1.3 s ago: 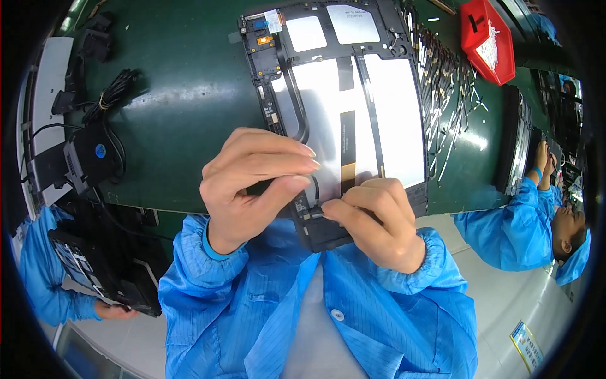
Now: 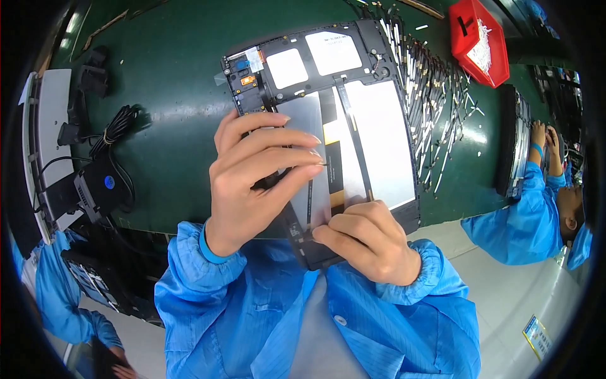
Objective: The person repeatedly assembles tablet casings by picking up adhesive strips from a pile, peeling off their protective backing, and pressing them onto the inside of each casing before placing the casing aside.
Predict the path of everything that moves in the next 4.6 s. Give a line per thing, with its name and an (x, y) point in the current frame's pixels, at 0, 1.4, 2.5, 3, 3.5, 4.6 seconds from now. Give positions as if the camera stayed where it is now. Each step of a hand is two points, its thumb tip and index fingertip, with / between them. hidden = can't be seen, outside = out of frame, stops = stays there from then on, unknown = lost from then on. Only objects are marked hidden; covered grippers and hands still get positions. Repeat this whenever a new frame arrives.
black tablet casing: (327, 140) (330, 131) (344, 140) outside outside hidden
thin black adhesive flex strip: (320, 165) (312, 157) (327, 140) outside hidden hidden
thin black adhesive flex strip: hidden hidden hidden hidden (443, 152) (449, 212)
left hand: (309, 169)/(310, 164) (310, 154)/(302, 95) (288, 294)/(214, 174) outside (241, 100)/(249, 33) (437, 241)/(440, 239)
right hand: (337, 247)/(327, 229) (321, 272)/(323, 219) (431, 243)/(438, 160) (462, 209)/(465, 189) (449, 145)/(454, 151) (460, 207)/(455, 208)

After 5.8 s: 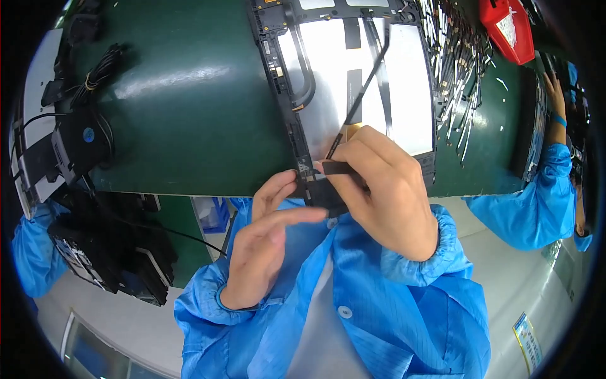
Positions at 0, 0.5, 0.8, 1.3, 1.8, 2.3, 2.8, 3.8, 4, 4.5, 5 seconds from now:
thin black adhesive flex strip: (360, 99) (357, 96) (331, 99) (304, 171) (306, 196) (321, 239) (324, 140) (343, 99) (337, 100) (334, 97) (328, 86)
left hand: (287, 232)/(308, 202) (291, 195)/(288, 174) (295, 176)/(289, 155) (297, 173)/(292, 153) (301, 220)/(295, 200) (325, 196)/(343, 183) (319, 145)/(314, 134) (331, 107)/(329, 98) (329, 95)/(328, 92) (327, 96)/(325, 86) (325, 193)/(310, 118)
right hand: (336, 169)/(340, 159) (342, 175)/(337, 160) (341, 174)/(336, 160) (325, 190)/(321, 172) (322, 206)/(326, 193) (450, 172)/(454, 155) (493, 89)/(490, 72) (348, 187)/(335, 163) (345, 186)/(336, 162) (344, 187)/(335, 165) (339, 191)/(333, 169)

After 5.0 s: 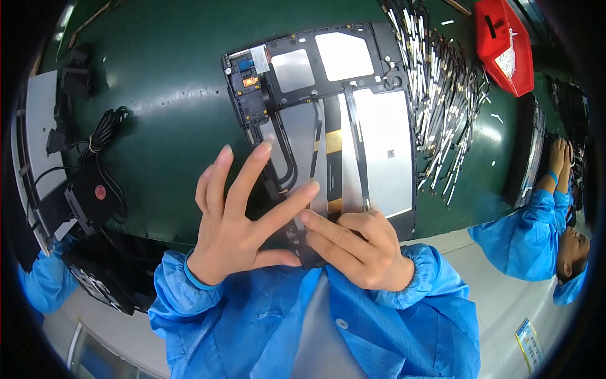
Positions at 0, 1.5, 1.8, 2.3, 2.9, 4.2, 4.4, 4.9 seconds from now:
black tablet casing: (327, 140) outside hidden hidden hidden hidden hidden hidden
black tablet casing: (528, 153) (528, 153) (528, 153) (528, 153) (520, 151) (408, 182) (301, 175) (304, 152)
thin black adhesive flex strip: (315, 156) outside hidden hidden hidden hidden hidden hidden
left hand: (310, 259)/(299, 187) (61, 188)/(57, 48) unknown
right hand: (325, 249)/(318, 234) (468, 254)/(487, 178) (506, 231)/(501, 208) (539, 207)/(536, 194) (538, 191)/(528, 179) (478, 200)/(488, 171) (438, 188)/(405, 127) (454, 116)/(460, 126)

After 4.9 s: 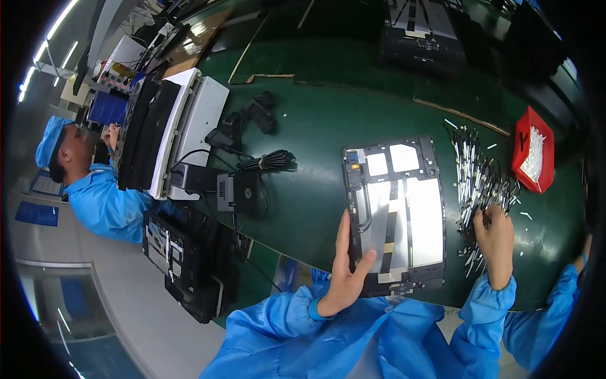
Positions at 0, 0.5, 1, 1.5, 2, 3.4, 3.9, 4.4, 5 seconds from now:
thin black adhesive flex strip: hidden (495, 215) (458, 300) (425, 271) (429, 276) (429, 246) (430, 250) (424, 251) (419, 255)
left hand: (372, 252)/(349, 214) (371, 255)/(350, 219) (422, 303)/(434, 291) (393, 298)/(403, 295) (388, 309)/(398, 302) (346, 305)/(351, 270) (338, 291)/(358, 273) (358, 268)/(355, 256) (360, 267)/(355, 255)
right hand: (484, 211)/(489, 219) (497, 216)/(497, 218) (443, 306)/(455, 304) (409, 300)/(415, 284) (407, 288)/(412, 283) (388, 263)/(395, 262) (389, 264)/(394, 262) (388, 266)/(394, 263) (388, 266)/(391, 259)

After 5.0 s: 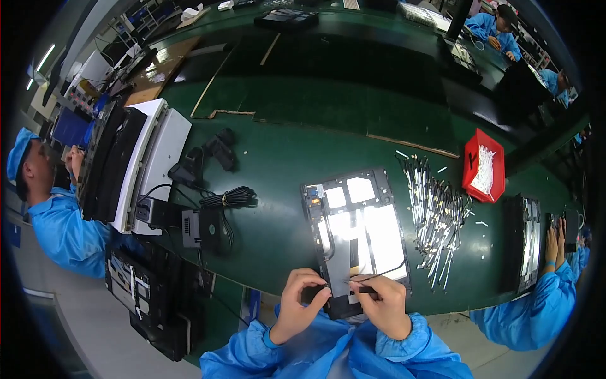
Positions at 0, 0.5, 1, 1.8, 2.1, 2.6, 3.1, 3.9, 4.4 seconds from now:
left hand: (328, 291)/(322, 281) (326, 291)/(322, 282) (326, 293)/(324, 282) (325, 294)/(324, 281) (325, 294)/(323, 281) (327, 292)/(323, 281) (326, 291)/(322, 281) (320, 288)/(320, 281) (316, 286)/(317, 277)

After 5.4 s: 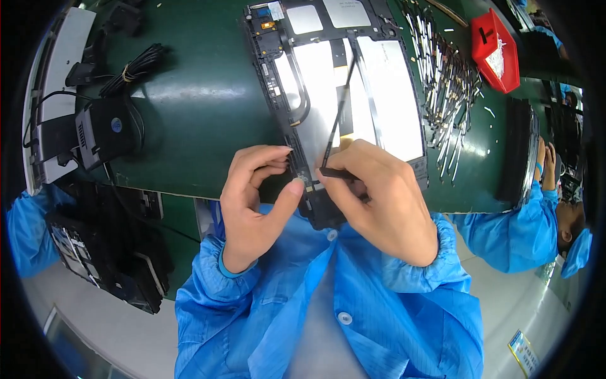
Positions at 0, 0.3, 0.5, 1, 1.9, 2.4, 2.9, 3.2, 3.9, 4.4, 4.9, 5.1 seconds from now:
thin black adhesive flex strip: (339, 112) (336, 109) (321, 112) (304, 138) (316, 245) (290, 219) (284, 158) (282, 159) (330, 120) (326, 117) (324, 106) (324, 97)
left hand: (296, 183)/(285, 149) (291, 181)/(283, 149) (292, 181)/(284, 150) (297, 185)/(288, 148) (312, 217)/(306, 195) (320, 179)/(309, 174) (309, 154)/(306, 139) (312, 155)/(307, 139) (319, 121)/(322, 115) (320, 115)/(320, 115) (328, 154)/(315, 76) (313, 211)/(307, 112)
right hand: (333, 177)/(337, 168) (336, 186)/(334, 170) (335, 185)/(331, 169) (328, 189)/(324, 176) (349, 225)/(343, 207) (522, 76)/(523, 73) (350, 184)/(345, 159) (351, 198)/(338, 174) (345, 198)/(333, 173) (343, 197)/(333, 173) (340, 192)/(335, 178) (340, 195)/(334, 178)

